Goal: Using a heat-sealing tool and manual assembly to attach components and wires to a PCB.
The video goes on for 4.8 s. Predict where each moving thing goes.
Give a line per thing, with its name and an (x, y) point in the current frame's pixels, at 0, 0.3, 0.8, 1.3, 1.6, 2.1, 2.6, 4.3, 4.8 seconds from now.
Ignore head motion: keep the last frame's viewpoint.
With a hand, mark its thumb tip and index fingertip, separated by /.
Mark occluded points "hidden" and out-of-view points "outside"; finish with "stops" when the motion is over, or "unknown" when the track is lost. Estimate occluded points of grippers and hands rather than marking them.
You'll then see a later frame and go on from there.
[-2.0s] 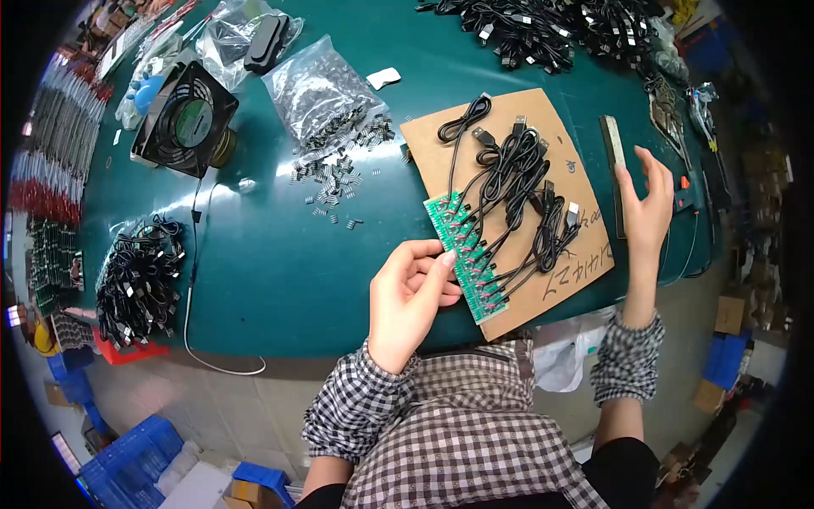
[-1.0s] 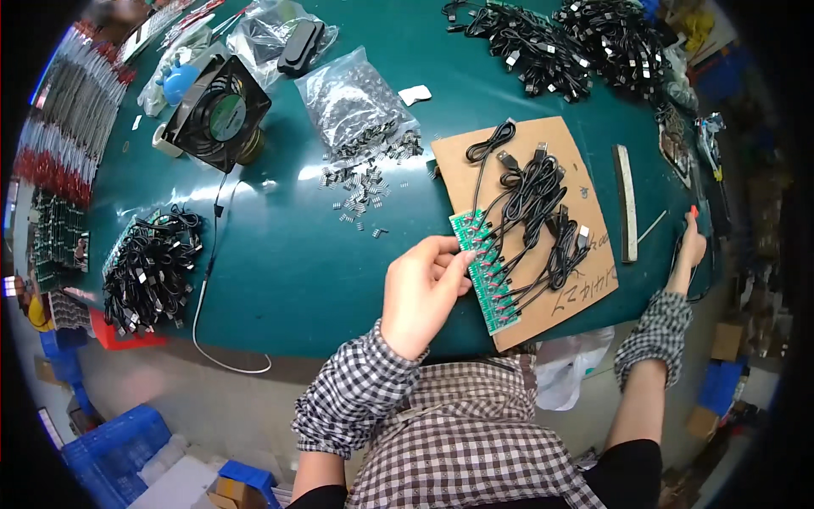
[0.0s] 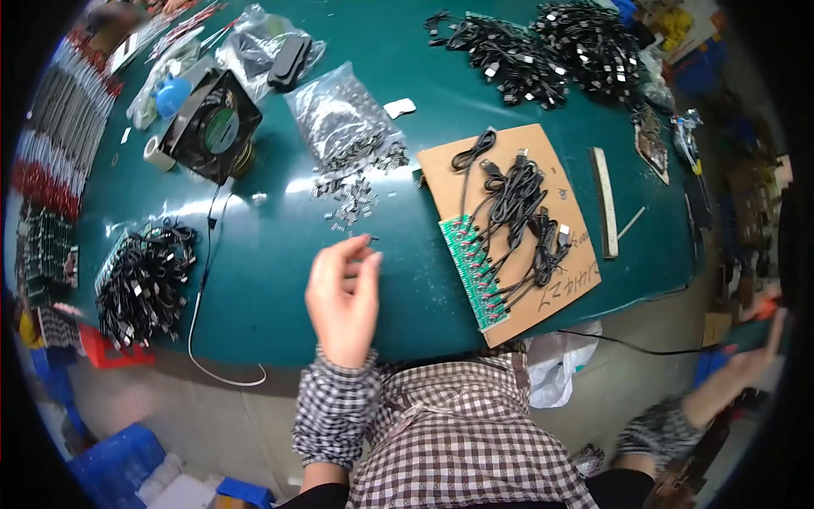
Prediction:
green soldering gun: (755, 331) (650, 286) (612, 273) (547, 273) (531, 304) (578, 273) (588, 301) (562, 317) (559, 315)
small black pin connector: hidden hidden (455, 268) (474, 302) (484, 322) (439, 280) (440, 241) stops
left hand: (379, 258)/(371, 243) (367, 249)/(358, 243) (433, 276)/(441, 265) (480, 329)/(477, 314) (471, 333)/(476, 321) (435, 286)/(438, 285) (436, 245)/(436, 248) stops
right hand: (758, 312)/(754, 290) (646, 318)/(631, 294) (580, 314)/(571, 280) (494, 313)/(501, 287) (494, 320)/(506, 299) (554, 316)/(543, 277) (577, 330)/(557, 307) (531, 349)/(543, 312) (530, 345)/(540, 309)

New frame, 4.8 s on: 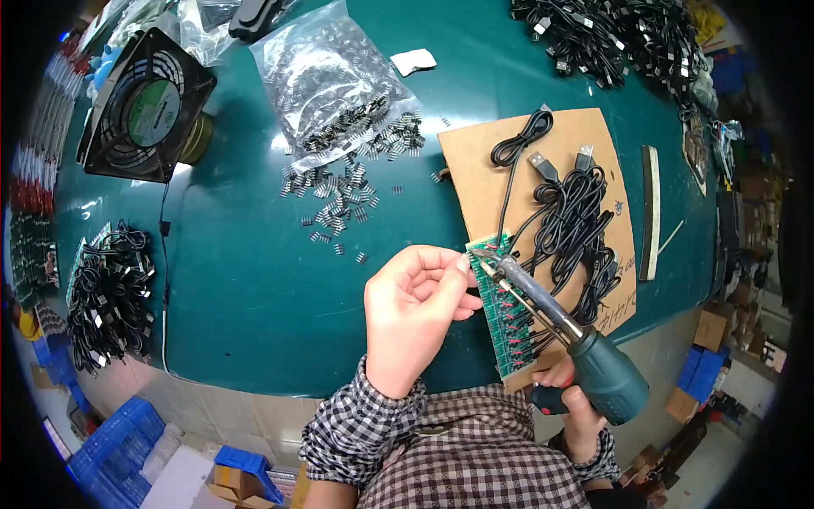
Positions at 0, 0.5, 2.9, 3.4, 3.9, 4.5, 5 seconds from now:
green soldering gun: (590, 350) (590, 352) (597, 348) (594, 351) (602, 352) (637, 320) (630, 327)
left hand: (462, 260)/(463, 264) (462, 259)/(464, 263) (461, 258)/(464, 263) (460, 257)/(463, 263) (463, 260)/(465, 265) (351, 272)/(339, 251) (371, 247)/(357, 249)
right hand: (557, 394)/(572, 343) (559, 395)/(566, 356) (580, 389)/(562, 364) (577, 392)/(559, 367) (588, 392)/(573, 359) (630, 359)/(603, 327) (620, 351)/(601, 333)

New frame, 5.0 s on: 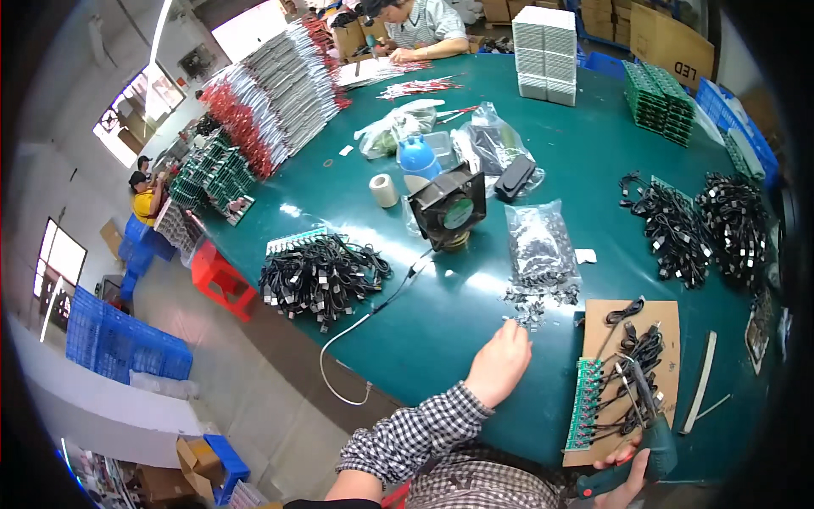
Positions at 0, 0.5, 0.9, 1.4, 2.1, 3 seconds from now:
green soldering gun: (656, 433) (647, 408) (648, 412) (654, 421) (642, 447) (632, 448)
small black pin connector: hidden (599, 421) (602, 428) (564, 395) (570, 378) (573, 378)
left hand: (529, 343)/(523, 340) (592, 419)/(594, 420) (595, 431)/(594, 431) (561, 397)/(562, 397) (571, 372)/(569, 377) (572, 371)/(571, 378)
right hand: (646, 447)/(636, 437) (604, 433)/(628, 413) (606, 436)/(627, 420) (628, 443)/(628, 426) (624, 467)/(617, 451) (615, 464)/(599, 466)

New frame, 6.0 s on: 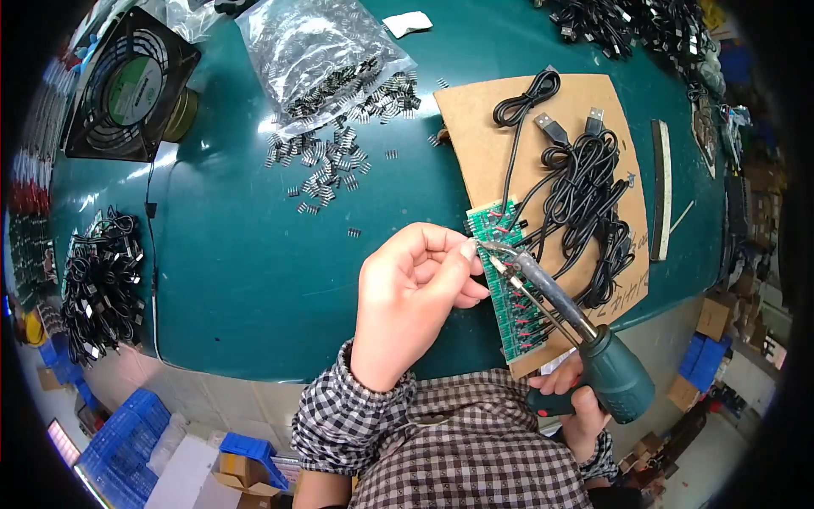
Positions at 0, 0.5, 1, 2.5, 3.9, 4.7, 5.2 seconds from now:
green soldering gun: (603, 347) (610, 350) (607, 347) (636, 331) (623, 302) (644, 351) (618, 357)
small black pin connector: (354, 233) (354, 233) (354, 233) hidden (556, 344) (469, 265) (477, 260)
left hand: (466, 241)/(469, 249) (466, 243)/(468, 248) (466, 242)/(469, 249) (347, 244)/(342, 241) (559, 377)/(559, 357) (466, 274)/(465, 270) (472, 264)/(471, 263)
right hand: (582, 391)/(563, 372) (588, 393)/(567, 364) (589, 393)/(569, 363) (625, 378)/(596, 337) (569, 333)/(583, 301) (624, 398)/(601, 351) (599, 405)/(571, 363)

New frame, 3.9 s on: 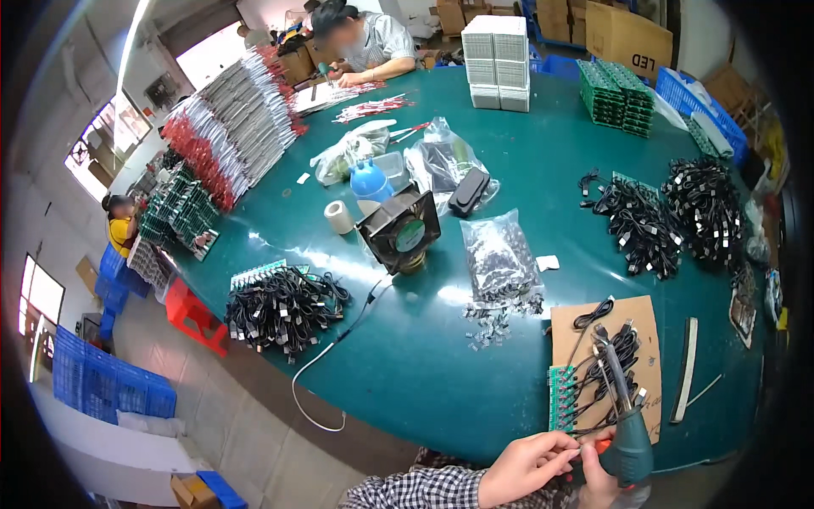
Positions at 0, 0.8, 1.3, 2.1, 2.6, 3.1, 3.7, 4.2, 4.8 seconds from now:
green soldering gun: (630, 426) (636, 446) (619, 457) (611, 459) (609, 458) (607, 460) stops
small black pin connector: (579, 447) (542, 394) (546, 390) (546, 388) hidden hidden (546, 387) stops
left hand: (575, 453)/(577, 446) (537, 394)/(537, 395) stops
right hand: (589, 444)/(603, 428) (616, 469)/(608, 454) (598, 478)/(588, 469) (589, 481)/(580, 478) (590, 476)/(579, 478) (587, 478)/(579, 480) (591, 479)/(581, 478) (588, 475)/(577, 481) (591, 482)/(578, 485)

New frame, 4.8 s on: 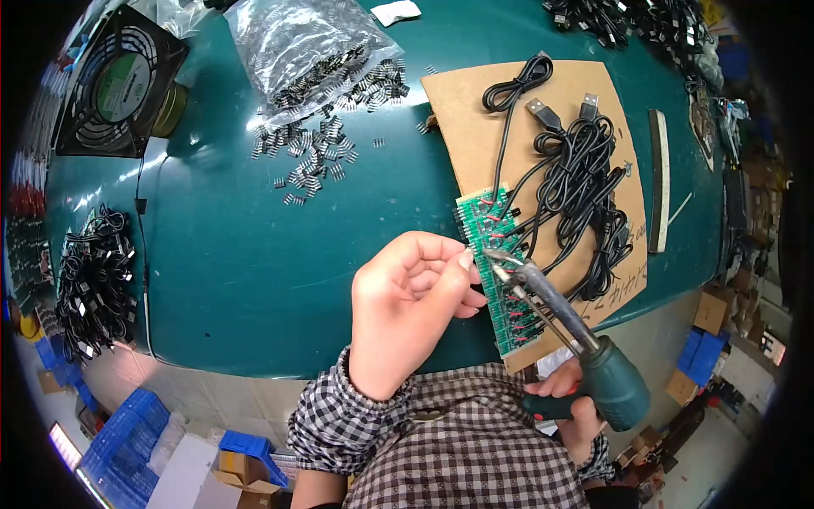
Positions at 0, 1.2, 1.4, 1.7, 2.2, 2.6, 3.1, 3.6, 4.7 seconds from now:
green soldering gun: (602, 358) (636, 333) (637, 331) (634, 331) (646, 332) (625, 319) (599, 329) (629, 352) (600, 361)
small black pin connector: (379, 143) (390, 174) (392, 179) (400, 185) (477, 294) (542, 355) (519, 360) (473, 266) (473, 266)
left hand: (464, 255)/(464, 255) (377, 167)/(367, 166) (382, 186)/(371, 185) (380, 192)/(371, 184) (448, 288)/(435, 267) (525, 368)/(528, 344) (498, 371)/(499, 358) (469, 270)/(469, 269) (469, 267)/(468, 269)
right hand: (584, 401)/(559, 379) (624, 385)/(593, 348) (625, 380)/(594, 344) (621, 381)/(591, 337) (606, 381)/(600, 326) (538, 349)/(559, 336) (529, 361)/(549, 332) (593, 390)/(586, 353) (580, 404)/(559, 383)

